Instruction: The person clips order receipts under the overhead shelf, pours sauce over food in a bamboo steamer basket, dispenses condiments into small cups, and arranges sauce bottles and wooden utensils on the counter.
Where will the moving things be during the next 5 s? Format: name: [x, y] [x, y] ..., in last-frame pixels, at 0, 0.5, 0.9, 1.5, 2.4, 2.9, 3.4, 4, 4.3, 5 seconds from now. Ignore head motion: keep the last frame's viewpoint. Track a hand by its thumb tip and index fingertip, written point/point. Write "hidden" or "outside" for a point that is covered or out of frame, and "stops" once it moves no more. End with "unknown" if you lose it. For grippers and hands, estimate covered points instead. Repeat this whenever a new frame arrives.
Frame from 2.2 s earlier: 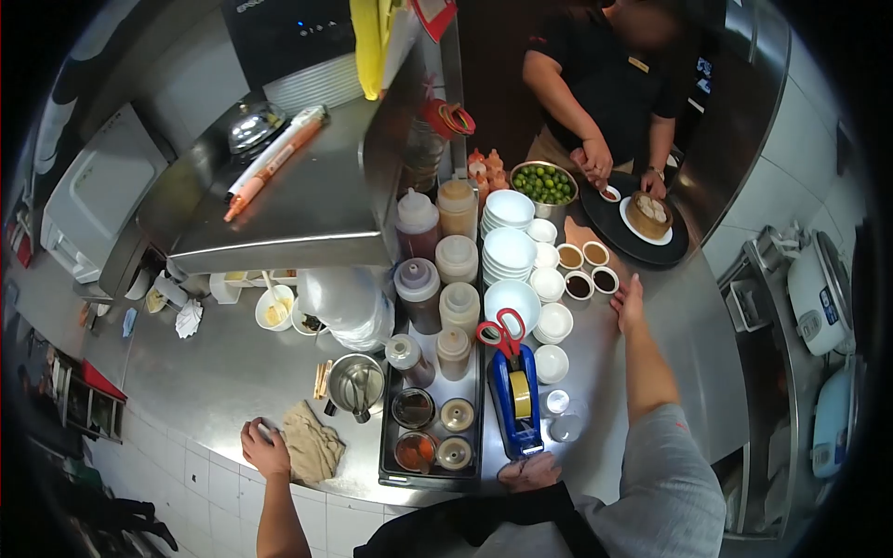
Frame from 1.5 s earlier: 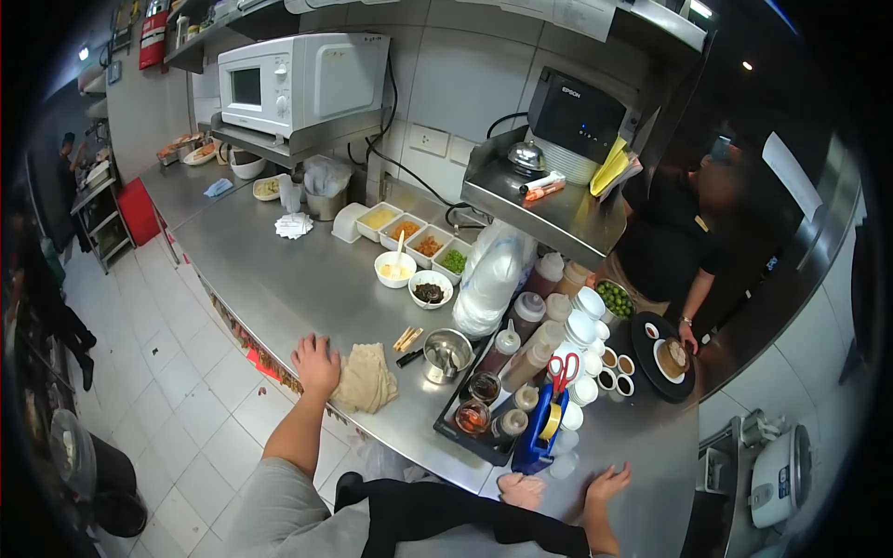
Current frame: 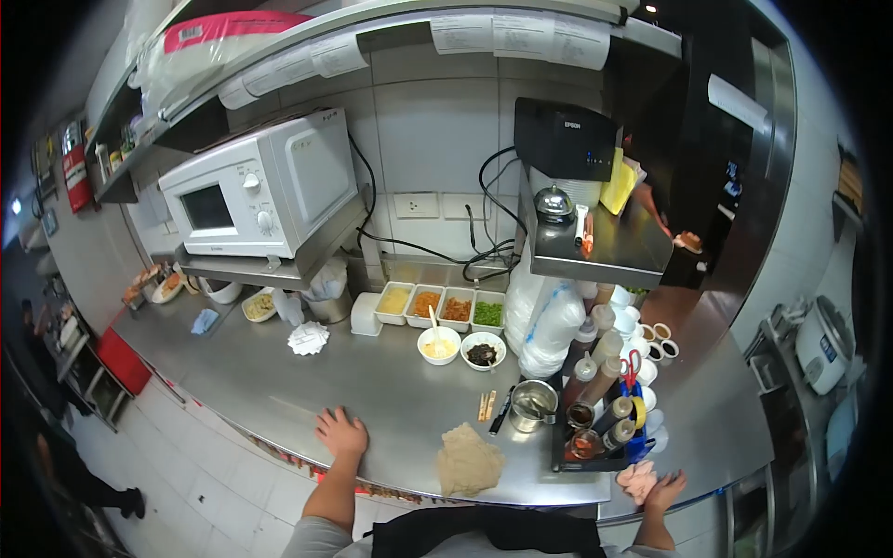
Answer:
left hand: [355, 420]/[338, 408] [369, 431]/[353, 419] [369, 430]/[354, 418] [370, 430]/[356, 419] [410, 448]/[393, 436] unknown
right hand: [668, 476]/[680, 468] [639, 488]/[643, 482] [643, 485]/[646, 477] [641, 480]/[640, 478] [646, 383]/[645, 383] [665, 373]/[667, 368] [657, 380]/[659, 367] [646, 386]/[645, 381] [681, 361]/[681, 358] [628, 351]/[619, 337]

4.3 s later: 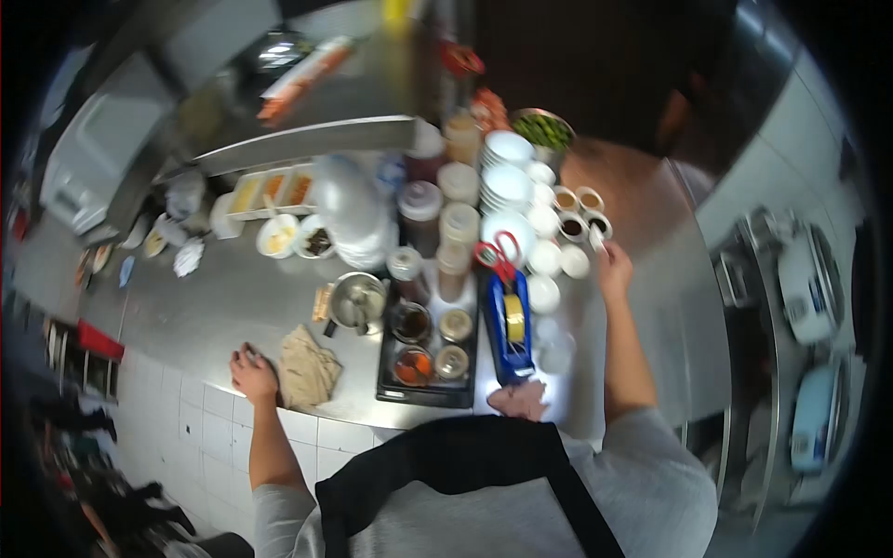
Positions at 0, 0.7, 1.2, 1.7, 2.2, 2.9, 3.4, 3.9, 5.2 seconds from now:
small squeeze bottle of brown sauce: [452, 271] [452, 271] [451, 267] [639, 255] [629, 274] [615, 267] [616, 266] [604, 251] [456, 282]
right hand: [602, 250]/[603, 245] [488, 235]/[478, 213] [439, 292]/[453, 254] [630, 248]/[643, 233] [616, 275]/[629, 260] [611, 283]/[610, 265] [614, 269]/[613, 261] [591, 254]/[599, 233] [575, 288]/[595, 272]

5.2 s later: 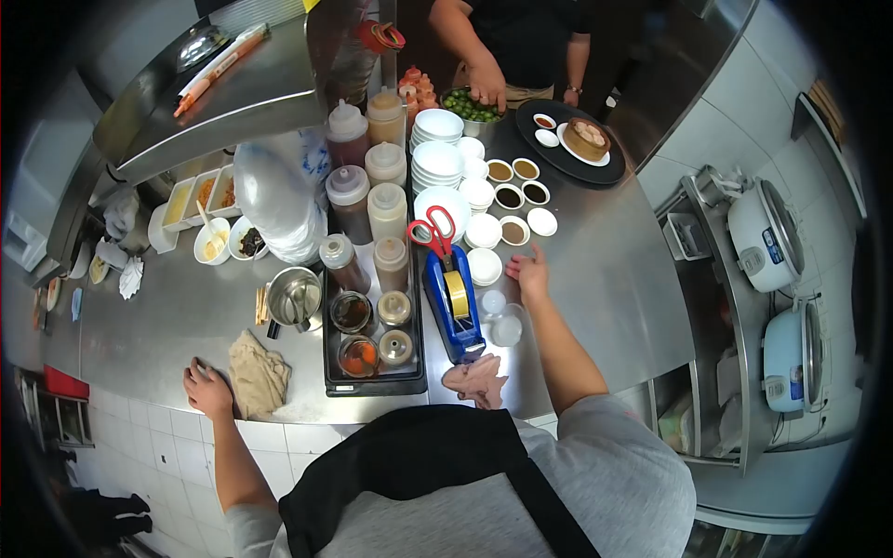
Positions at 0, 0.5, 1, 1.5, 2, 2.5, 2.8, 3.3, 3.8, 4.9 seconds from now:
large squeeze bottle of amber sauce: [386, 119] [386, 119] [409, 100] [434, 81] [591, 155] [603, 227] [606, 222] [608, 225] [550, 165] hidden
right hand: [518, 257]/[537, 240] [504, 213]/[525, 195] [383, 121]/[392, 88] [410, 96]/[432, 76] [582, 171]/[595, 133] [587, 246]/[582, 216] [590, 240]/[582, 217] [590, 242]/[585, 221] [571, 138]/[574, 124] unknown

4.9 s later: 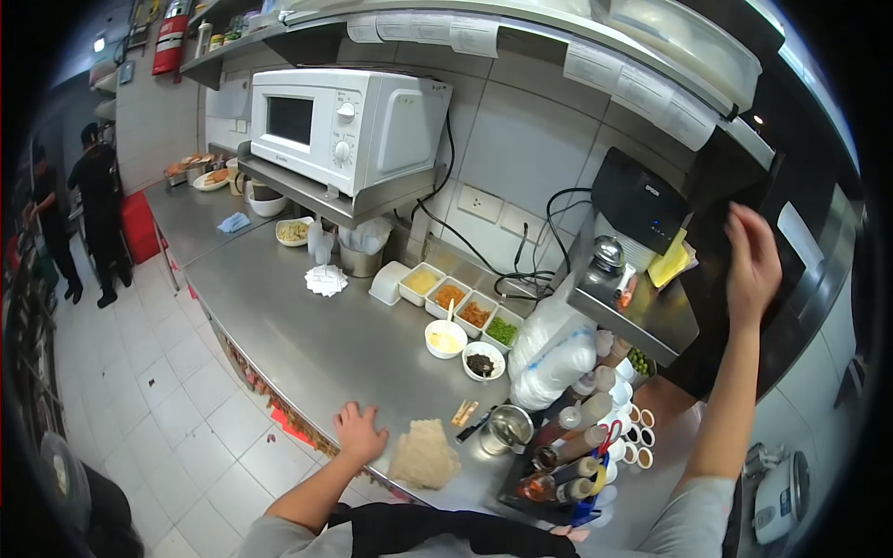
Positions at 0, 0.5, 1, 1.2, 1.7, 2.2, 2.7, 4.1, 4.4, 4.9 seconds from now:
small white sauce cup: hidden hidden hidden hidden hidden hidden hidden [620, 447] [616, 445] [631, 471]
white paper order receipt: [474, 38] [451, 30] [518, 43] [519, 42] [525, 44] [529, 46] hidden hidden hidden hidden
left hand: [382, 428]/[371, 407] [317, 369]/[313, 348] [318, 368]/[314, 347] [318, 369]/[314, 348] [317, 370]/[313, 348] [318, 370]/[314, 348] [315, 370]/[311, 347] [386, 430]/[381, 412] stops
right hand: [738, 222]/[735, 208] [485, 19]/[467, 11] [550, 34]/[543, 28] [550, 33]/[545, 29] [555, 43]/[542, 36] [563, 31]/[549, 29] [759, 346]/[750, 332] [626, 456]/[622, 448] [614, 457]/[615, 451] [629, 480]/[632, 476]

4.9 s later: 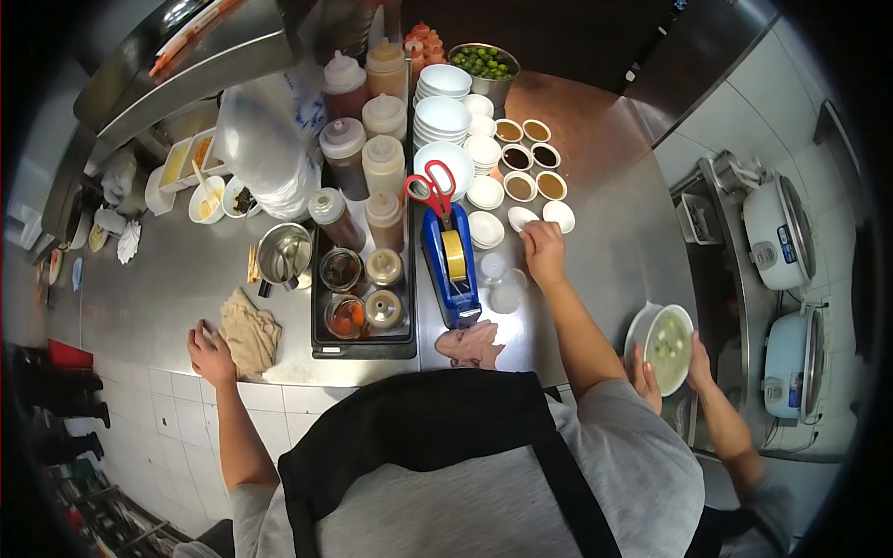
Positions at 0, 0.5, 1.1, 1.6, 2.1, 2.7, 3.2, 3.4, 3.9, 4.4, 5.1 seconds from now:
small squeeze bottle of brown sauce: [385, 220] [385, 220] [385, 220] [385, 220] [385, 220] [385, 220] [385, 220] [385, 220] [385, 220] [385, 220] [572, 201]
large squeeze bottle of amber sauce: [386, 71] [386, 71] [387, 66] [537, 63] [605, 218] [602, 200] [601, 211] [594, 194] [411, 53] [386, 69] [386, 69]
right hand: [524, 234]/[526, 228] [405, 180]/[404, 138] [371, 95]/[368, 81] [572, 16]/[579, 3] [579, 239]/[573, 209] [584, 227]/[572, 201] [585, 230]/[570, 196] [579, 207]/[572, 168] [397, 44]/[434, 20] [405, 215]/[398, 168] [563, 216]/[566, 182]

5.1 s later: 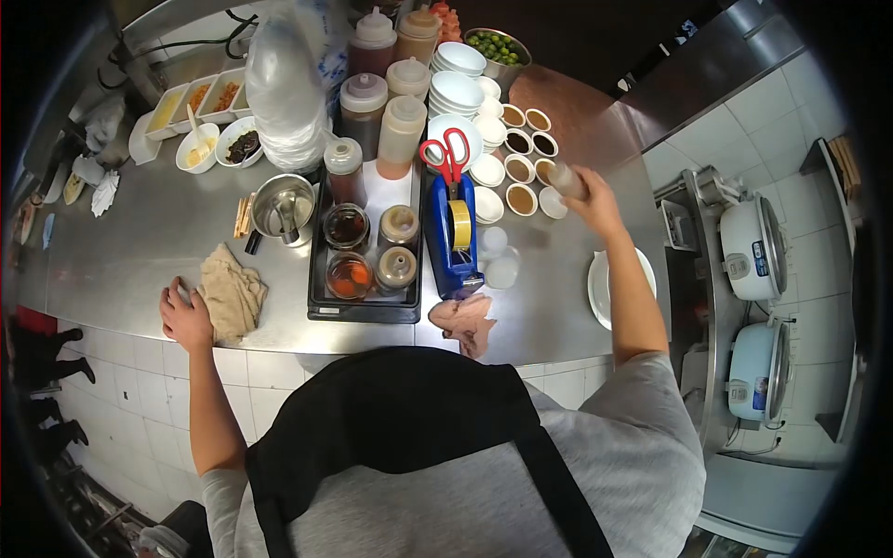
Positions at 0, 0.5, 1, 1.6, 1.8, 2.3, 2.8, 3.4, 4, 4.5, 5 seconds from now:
small squeeze bottle of brown sauce: [575, 187] [602, 214] [602, 215] [605, 192] [539, 141] [401, 179] stops
red sachet: hidden hidden hidden [99, 286] [99, 286] [99, 286] [92, 259] [68, 206] [102, 218] [135, 226] [172, 245]
left hand: [191, 292]/[174, 280] [190, 293]/[174, 279] [190, 293]/[174, 279] [191, 294]/[175, 280] [192, 294]/[174, 281] [191, 301]/[174, 293] [158, 249]/[156, 241] [142, 224]/[141, 230] [147, 225]/[149, 224] [155, 233]/[152, 234] [173, 255]/[167, 259]
right hand: [566, 200]/[573, 169] [594, 224]/[588, 201] [594, 223]/[588, 203] [594, 192]/[600, 171] [553, 148]/[563, 117] [421, 191]/[419, 138] [133, 168]/[131, 166] [262, 90]/[265, 89] [151, 117]/[157, 109] [676, 245]/[677, 238] [666, 264]/[666, 263]

